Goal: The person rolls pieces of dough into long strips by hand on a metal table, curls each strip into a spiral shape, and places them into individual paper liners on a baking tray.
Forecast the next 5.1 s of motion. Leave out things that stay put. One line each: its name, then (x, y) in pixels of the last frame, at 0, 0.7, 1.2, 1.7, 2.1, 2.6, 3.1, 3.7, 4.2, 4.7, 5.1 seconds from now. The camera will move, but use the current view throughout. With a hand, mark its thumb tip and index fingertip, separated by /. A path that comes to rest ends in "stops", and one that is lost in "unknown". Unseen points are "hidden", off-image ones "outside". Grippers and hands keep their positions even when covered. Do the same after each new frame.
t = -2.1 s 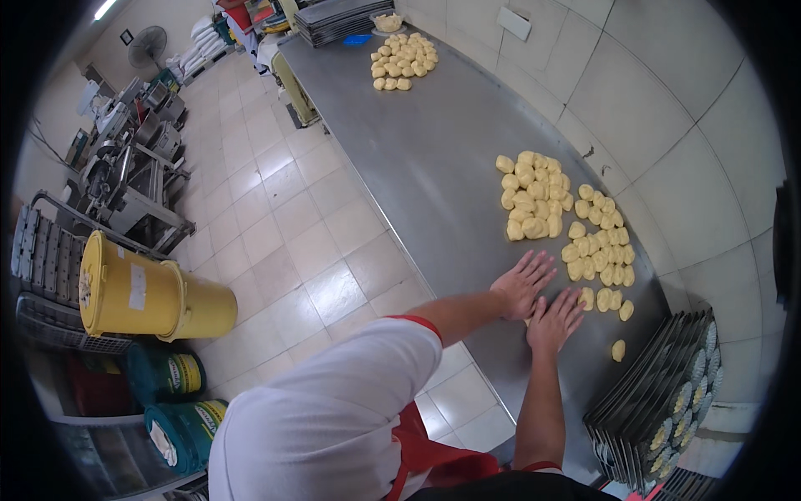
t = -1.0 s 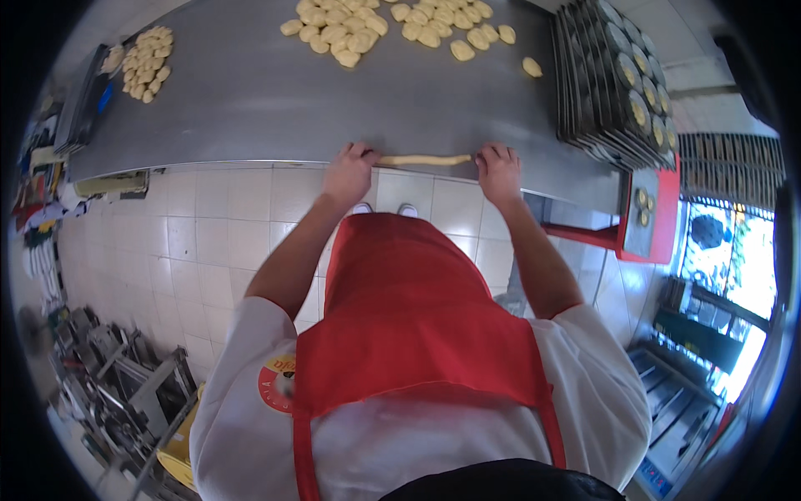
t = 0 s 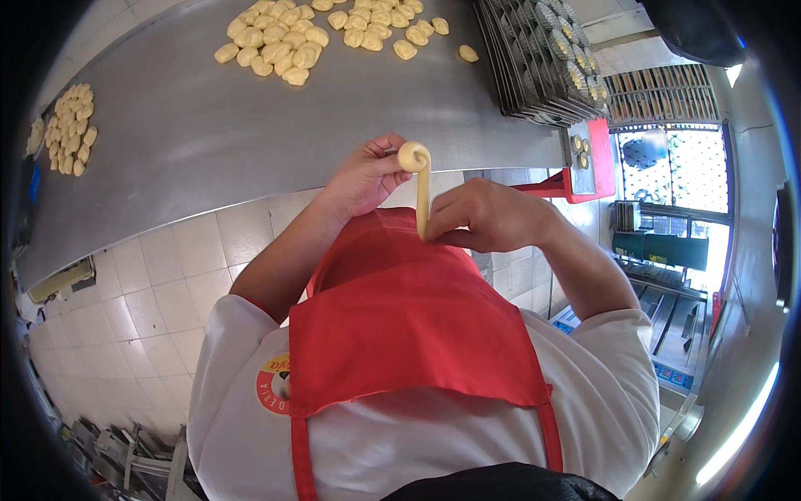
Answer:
yellow dough piece: (417, 165) (486, 87) (539, 15) (546, 14) stops
yellow dough piece: hidden (285, 83) (285, 83) (271, 81) (410, 135) (423, 87) (417, 99) (415, 123) (412, 161) (408, 161) (397, 112)
left hand: (412, 159)/(407, 151) (500, 76)/(496, 78) (315, 76)/(283, 72) (288, 85)/(272, 81) (398, 137)/(398, 125) (358, 135)/(348, 111) (356, 133)/(347, 112) (414, 97)/(399, 67) (394, 177)/(389, 144) (392, 196)/(383, 161) (371, 95)/(364, 68)
right hand: (443, 245)/(434, 242) (509, 80)/(496, 77) (547, 9)/(539, 6) (503, 59)/(496, 56) (417, 144)/(417, 127) (413, 54)/(450, 39) (409, 68)/(437, 46) (416, 103)/(435, 84) (418, 181)/(422, 148) (423, 190)/(427, 158) (420, 96)/(432, 75)

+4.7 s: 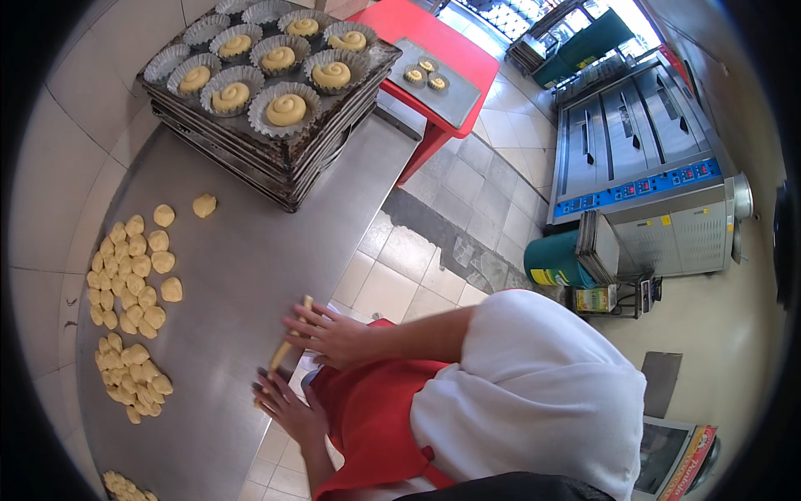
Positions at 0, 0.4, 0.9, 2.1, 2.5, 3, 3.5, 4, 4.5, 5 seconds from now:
yellow dough piece: (282, 352) (233, 327) (272, 354) (261, 306) (271, 0) (261, 14) stops
yellow dough piece: (171, 289) (171, 289) (171, 289) (171, 289) (171, 289) (186, 296) (275, 349) (226, 307) (213, 310) (252, 362)
left hand: (303, 385)/(269, 372) (207, 336)/(180, 325) (256, 390)/(245, 380) (247, 316)/(240, 286) (193, 306)/(177, 282) (196, 309)/(174, 289) (268, 370)/(252, 353) (228, 395)/(208, 384) (235, 394)/(211, 384) (258, 373)/(245, 358)
right hand: (314, 363)/(288, 337) (226, 303)/(211, 268) (328, 349)/(326, 345) (258, 319)/(251, 295) (264, 1)/outside (207, 117)/(217, 103) (279, 354)/(269, 328) (194, 308)/(188, 257) (176, 312)/(169, 262) (270, 345)/(258, 344)

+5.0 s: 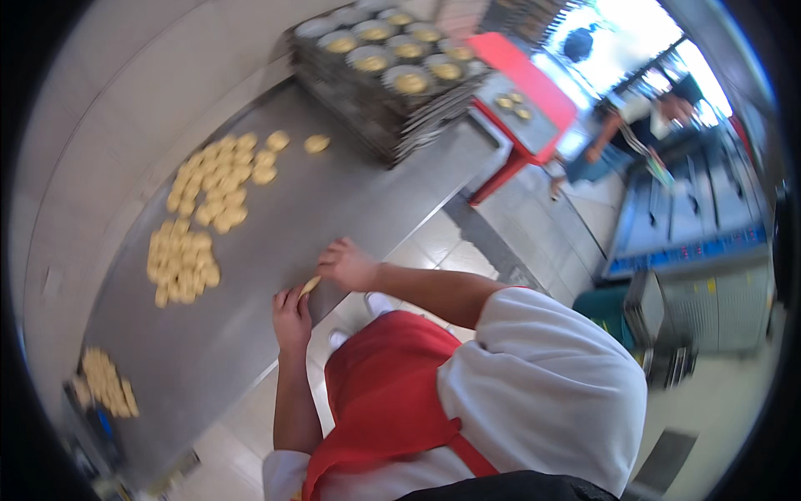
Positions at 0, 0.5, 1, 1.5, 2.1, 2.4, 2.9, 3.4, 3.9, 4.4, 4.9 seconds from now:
yellow dough piece: (310, 284) (290, 259) (314, 283) (314, 277) (280, 278) (310, 295) (323, 153) (335, 35) hidden hidden hidden
yellow dough piece: hidden (213, 276) (213, 276) (213, 276) (213, 276) (213, 276) (213, 276) (213, 276) (235, 255) (333, 280) (346, 287)
left hand: (309, 299)/(304, 281) (260, 244)/(230, 241) (305, 292)/(276, 277) (327, 311)/(295, 293) (317, 309)/(305, 298) (310, 294)/(303, 289) (306, 153)/(301, 144) (228, 283)/(208, 293) (249, 257)/(235, 252) (274, 298)/(258, 287) (273, 303)/(258, 289)
right hand: (334, 276)/(323, 272) (271, 240)/(265, 210) (327, 288)/(312, 257) (346, 279)/(323, 256) (275, 268)/(267, 262) (285, 274)/(277, 261) (320, 144)/(320, 134) (336, 31)/(335, 25) (301, 225)/(287, 207) (339, 291)/(324, 253) (347, 314)/(337, 274)

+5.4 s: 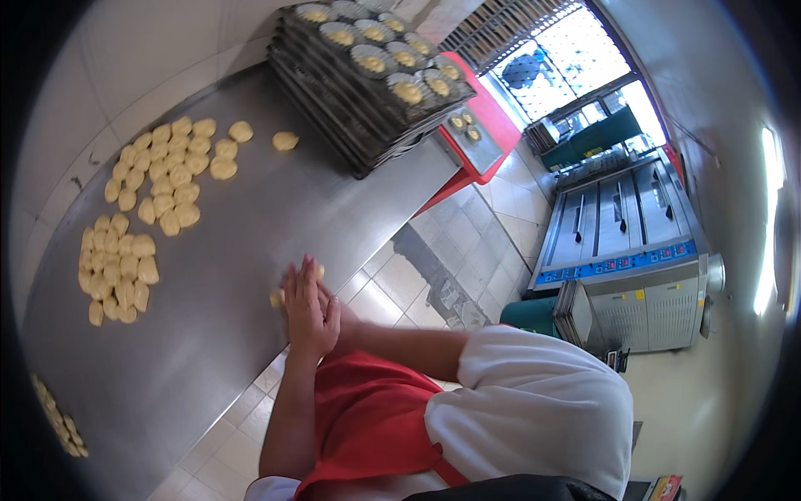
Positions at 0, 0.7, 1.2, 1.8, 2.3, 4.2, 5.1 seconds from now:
yellow dough piece: (298, 286) (303, 304) (276, 284) (321, 364) (365, 327) (352, 10) (352, 10)
yellow dough piece: (285, 140) (285, 140) (285, 140) (285, 140) (285, 140) (309, 212) (290, 272)
left hand: (331, 298)/(313, 262) (294, 333)/(267, 310) (268, 314)/(240, 289) (282, 329)/(272, 319) (361, 338)/(343, 328) (311, 205)/(306, 187) (339, 292)/(309, 258)
right hand: (295, 320)/(288, 282) (328, 328)/(306, 290) (302, 286)/(287, 249) (345, 367)/(329, 368) (381, 286)/(368, 265) (318, 195)/(313, 177) (284, 304)/(279, 259)

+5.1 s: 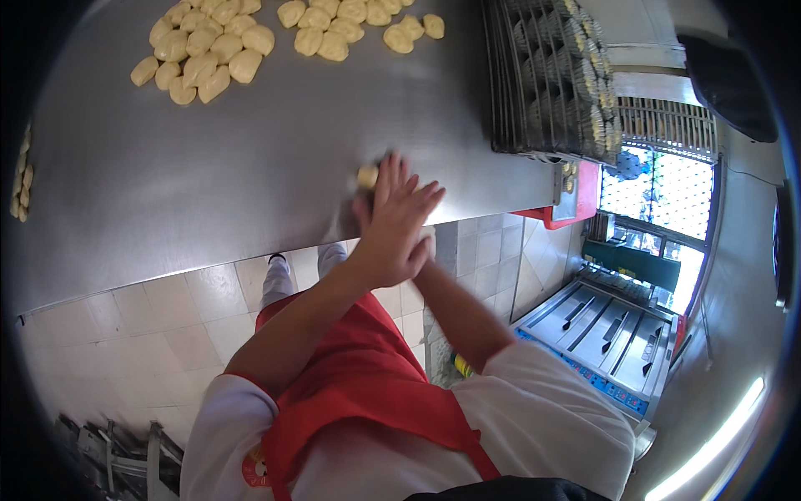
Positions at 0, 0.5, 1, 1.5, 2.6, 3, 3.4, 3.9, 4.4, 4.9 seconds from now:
yellow dough piece: (586, 53) (586, 53) (586, 53) (586, 53) (586, 53) (586, 53) (586, 53) (586, 53) (586, 53) (613, 71)
yellow dough piece: (615, 80) (615, 80) (615, 80) (615, 80) (615, 80) (615, 80) (615, 80) (615, 80) (615, 80) (638, 103)
yellow dough piece: (576, 17) (576, 17) (576, 17) (576, 17) (576, 17) (576, 17) (576, 17) (576, 17) (576, 17) (611, 32)
yellow dough piece: (597, 39) (597, 39) (597, 39) (597, 39) (597, 39) (597, 39) (597, 39) (597, 39) (597, 39) (625, 58)
yellow dough piece: (379, 178) (381, 182) (382, 154) (386, 142) (444, 300) (483, 268) (589, 129) (597, 48) (598, 45) (620, 54)
baking tray with fluted liners: (588, 75) (588, 75) (588, 75) (588, 75) (588, 75) (588, 75) (588, 75) (588, 75) (593, 94) (625, 135)
left hand: (431, 237)/(437, 188) (397, 169)/(398, 129) (376, 112)/(369, 70) (369, 94)/(349, 51) (432, 288)/(427, 272) (476, 257)/(489, 245) (577, 106)/(567, 86) (436, 71)/(442, 45) (561, 111)/(555, 99) (591, 135)/(581, 96)
right hand: (353, 201)/(387, 160) (395, 162)/(409, 125) (402, 123)/(418, 87) (420, 98)/(445, 70) (505, 311)/(506, 298) (510, 257)/(496, 241) (600, 134)/(586, 124) (597, 46)/(597, 40) (614, 117)/(604, 116) (631, 136)/(625, 127)

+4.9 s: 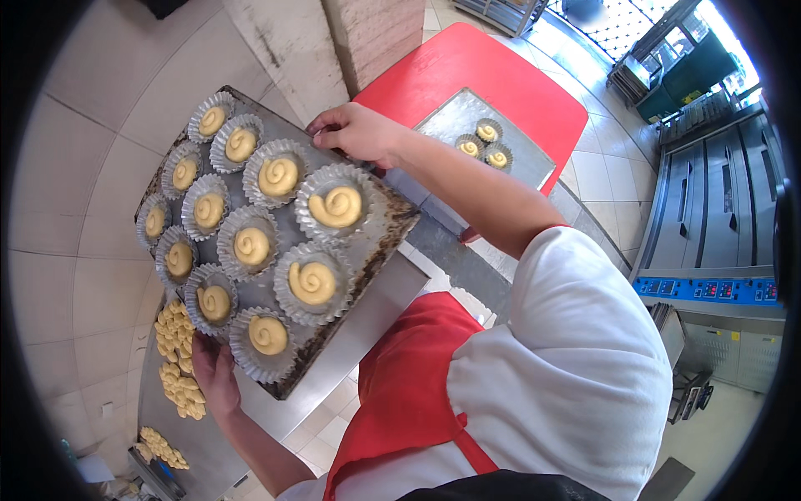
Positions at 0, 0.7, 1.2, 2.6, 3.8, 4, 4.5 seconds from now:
yellow dough piece: (179, 259) (418, 166) (428, 175) hidden hidden hidden hidden
yellow dough piece: (240, 143) (465, 109) (467, 127) hidden hidden hidden hidden
yellow dough piece: (154, 222) (389, 139) (404, 153) hidden hidden hidden hidden
yellow dough piece: (184, 173) (418, 113) (428, 132) hidden hidden hidden hidden
yellow dough piece: (212, 120) (436, 86) (441, 111) hidden hidden hidden hidden
yellow dough piece: (207, 342) (207, 342) (207, 342) (207, 342) (260, 407) (248, 374) (245, 385)
baking tray with fluted liners: (257, 232) (461, 152) (461, 162) (436, 229) stops
left hand: (225, 349)/(205, 321) (454, 227)/(441, 222) (459, 224)/(445, 216) (302, 484)/(300, 477) (245, 442)/(231, 431) (251, 441)/(234, 428) (233, 371)/(211, 360)
right hand: (312, 141)/(308, 138) (510, 123)/(504, 117) (499, 140)/(495, 139) (228, 355)/(215, 337) (255, 399)/(246, 375) (226, 358)/(225, 329) (240, 365)/(231, 340)

